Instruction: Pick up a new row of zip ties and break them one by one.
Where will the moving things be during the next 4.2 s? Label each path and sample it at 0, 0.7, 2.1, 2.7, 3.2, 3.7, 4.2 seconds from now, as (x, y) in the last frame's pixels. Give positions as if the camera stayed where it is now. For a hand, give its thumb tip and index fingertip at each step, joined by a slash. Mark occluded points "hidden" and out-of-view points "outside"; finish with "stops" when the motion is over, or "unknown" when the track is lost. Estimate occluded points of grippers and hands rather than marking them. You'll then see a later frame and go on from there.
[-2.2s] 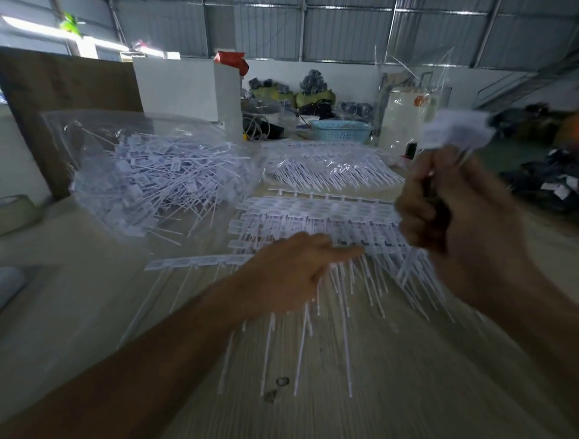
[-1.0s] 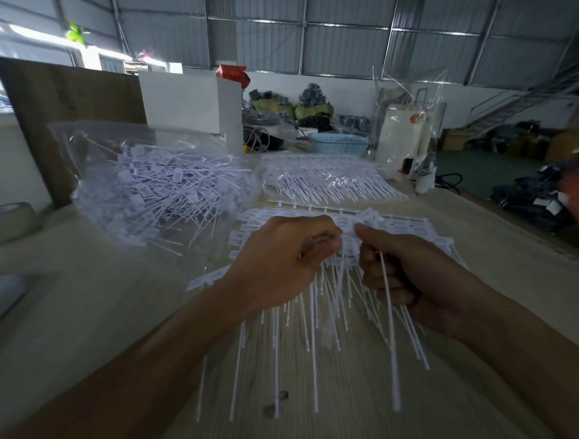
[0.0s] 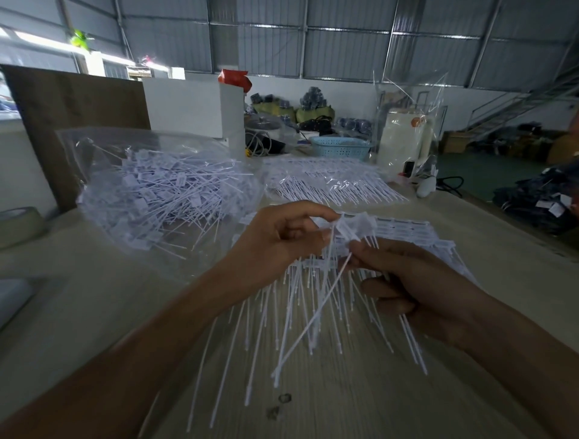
row of white zip ties: (294, 249) (234, 239) (296, 244) (289, 244) (285, 253) (310, 255) (310, 246)
bunch of separated white zip ties: (371, 243) (408, 211) (371, 235) (379, 236) (368, 244) (376, 237) (365, 238)
left hand: (330, 235)/(336, 219) (307, 253)/(323, 243) (325, 239)/(328, 237) (316, 239)/(330, 222) (346, 256)/(350, 229) (332, 249)/(328, 250) (337, 238)/(343, 240)
right hand: (351, 247)/(346, 264) (394, 219)/(396, 241) (362, 229)/(362, 260) (360, 233)/(365, 259) (344, 240)/(353, 271) (354, 240)/(371, 269) (348, 237)/(366, 274)

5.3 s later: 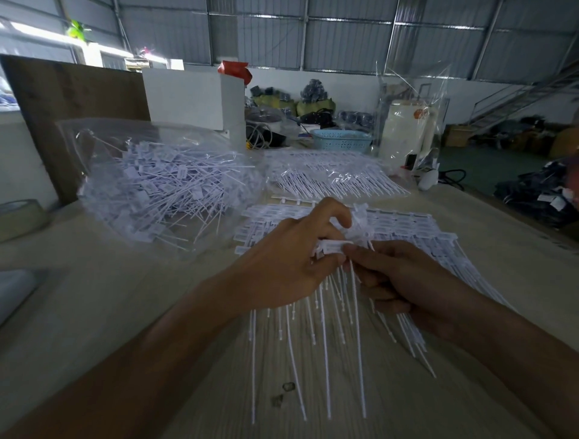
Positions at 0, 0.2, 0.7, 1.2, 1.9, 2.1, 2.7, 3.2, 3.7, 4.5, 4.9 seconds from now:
row of white zip ties: (321, 248) (321, 236) (319, 244) (330, 243) (331, 243) (319, 227) (317, 230) (331, 239) (329, 240) (304, 232) (326, 236)
bunch of separated white zip ties: (369, 240) (382, 227) (386, 226) (377, 227) (384, 223) (374, 224) (386, 224) (384, 225) (380, 223) (372, 224) (368, 228)
left hand: (346, 253)/(350, 224) (332, 240)/(346, 216) (331, 240)/(338, 236) (332, 246)/(339, 238) (334, 243)/(337, 247) (320, 223)/(321, 232) (330, 228)/(347, 194) (343, 254)/(349, 222) (329, 231)/(338, 232) (307, 227)/(323, 227) (347, 243)/(331, 218)
right hand: (343, 246)/(359, 270) (363, 231)/(376, 253) (361, 236)/(361, 259) (354, 233)/(359, 262) (360, 228)/(360, 250) (355, 229)/(364, 263) (370, 221)/(359, 244) (362, 228)/(367, 252) (364, 227)/(361, 255) (359, 231)/(379, 262) (348, 230)/(352, 257)

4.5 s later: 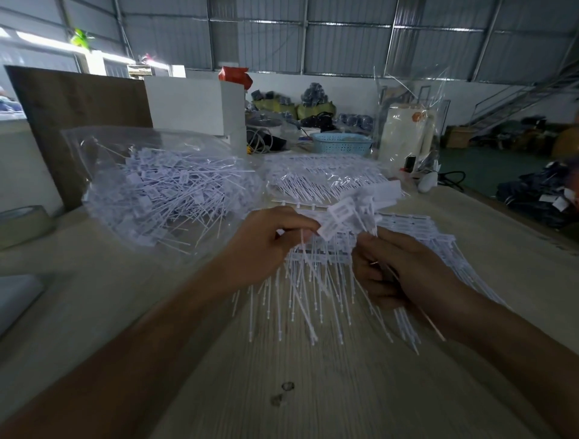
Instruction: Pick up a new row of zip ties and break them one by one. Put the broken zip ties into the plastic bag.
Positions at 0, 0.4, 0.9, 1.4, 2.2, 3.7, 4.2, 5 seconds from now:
row of white zip ties: (303, 235) (324, 239) (334, 236) (326, 235) (345, 226) hidden hidden hidden
bunch of separated white zip ties: (369, 226) (365, 230) (383, 224) (380, 224) (372, 229) (355, 228) (371, 205) (151, 186)
clear plastic bag of loose zip ties: (169, 190) (169, 190) (169, 190) (169, 190) (169, 190) (169, 190) (169, 190) (160, 180)
left hand: (306, 230)/(322, 230) (344, 246)/(329, 221) (326, 239)/(336, 218) (325, 223)/(323, 254) (331, 221)/(339, 240) (318, 212)/(313, 209) (226, 179)/(222, 169) (62, 220)/(80, 222)
right hand: (356, 233)/(376, 264) (345, 233)/(349, 259) (357, 231)/(357, 249) (361, 230)/(359, 254) (353, 232)/(366, 259) (345, 237)/(337, 256) (359, 214)/(346, 233) (170, 200)/(148, 181)

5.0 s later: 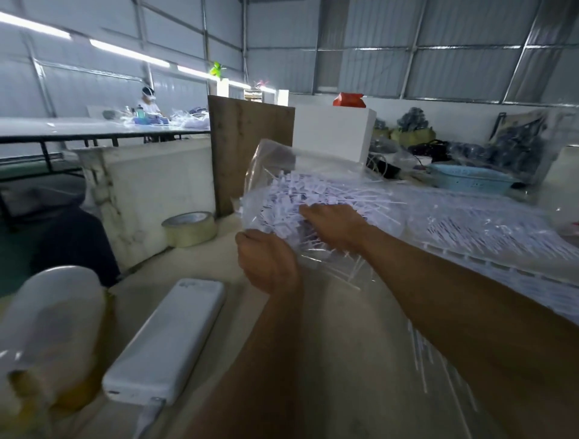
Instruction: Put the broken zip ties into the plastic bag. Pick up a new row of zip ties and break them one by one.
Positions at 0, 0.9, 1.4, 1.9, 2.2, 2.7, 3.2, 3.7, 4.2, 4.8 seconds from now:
clear plastic bag of loose zip ties: (318, 206) (317, 209) (333, 216) stops
row of white zip ties: hidden hidden hidden hidden (519, 294) (554, 276) outside outside (554, 398) (513, 316)
row of white zip ties: hidden hidden hidden hidden hidden hidden hidden hidden (552, 379) (575, 279)
left hand: (242, 235)/(250, 237) (240, 232)/(237, 228) (505, 320)/(495, 305) (481, 324)/(487, 320) (470, 321)/(486, 318) (488, 297)/(496, 261) (508, 250)/(452, 214) (432, 192)/(445, 216) (549, 386)/(532, 358) (458, 259)/(461, 232)
right hand: (319, 226)/(301, 205) (333, 220)/(329, 189) outside outside (572, 321)/(558, 301) outside outside outside outside (540, 330)/(525, 312)

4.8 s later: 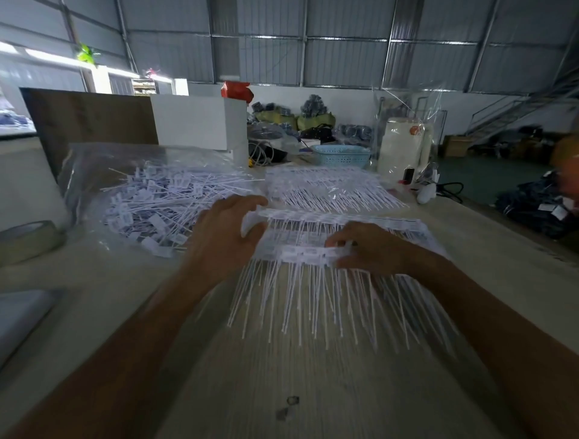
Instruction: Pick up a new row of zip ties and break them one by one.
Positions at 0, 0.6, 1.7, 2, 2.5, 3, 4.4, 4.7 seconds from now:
row of white zip ties: (312, 255) (321, 221) (249, 283) (248, 285) (252, 284) (256, 281) (271, 266) (262, 269)
small bunch of separated white zip ties: hidden hidden hidden hidden (390, 242) (380, 263) (370, 255) (368, 248)
left hand: (262, 220)/(264, 198) (316, 223)/(320, 203) (340, 265)/(341, 247) (338, 257)/(340, 259) (350, 262)/(345, 249) (345, 265)/(339, 242) (336, 259)/(337, 238) (324, 243)/(326, 255)
right hand: (332, 262)/(328, 251) (390, 249)/(374, 235) (362, 258)/(354, 260) (360, 251)/(365, 262) (386, 222)/(373, 227) (350, 242)/(352, 262) (344, 237)/(347, 258) (347, 238)/(350, 254)

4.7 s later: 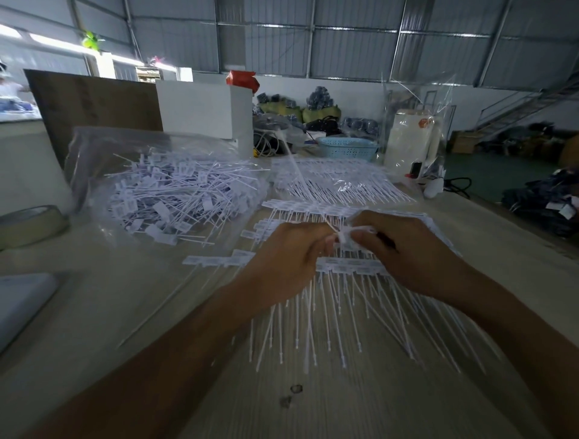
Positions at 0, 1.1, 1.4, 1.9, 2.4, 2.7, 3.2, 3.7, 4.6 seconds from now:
row of white zip ties: (267, 258) (287, 244) (287, 256) (287, 247) (297, 240) (303, 239) (302, 239) (292, 247) (306, 241)
small bunch of separated white zip ties: (375, 239) (376, 238) (372, 233) (373, 230) (376, 233) (374, 231) (385, 220) (372, 252) (392, 211)
left hand: (331, 233)/(332, 245) (340, 249)/(339, 223) (330, 235)/(332, 246) (351, 247)/(341, 230) (338, 241)/(342, 210) (323, 226)/(338, 216) (337, 225)/(344, 217) (347, 249)/(331, 226) (335, 244)/(335, 229)
right hand: (354, 228)/(357, 245) (353, 218)/(350, 231) (351, 232)/(354, 229) (358, 218)/(351, 222) (354, 213)/(353, 226) (355, 212)/(350, 222) (372, 203)/(365, 213) (349, 208)/(330, 229) (375, 199)/(372, 205)

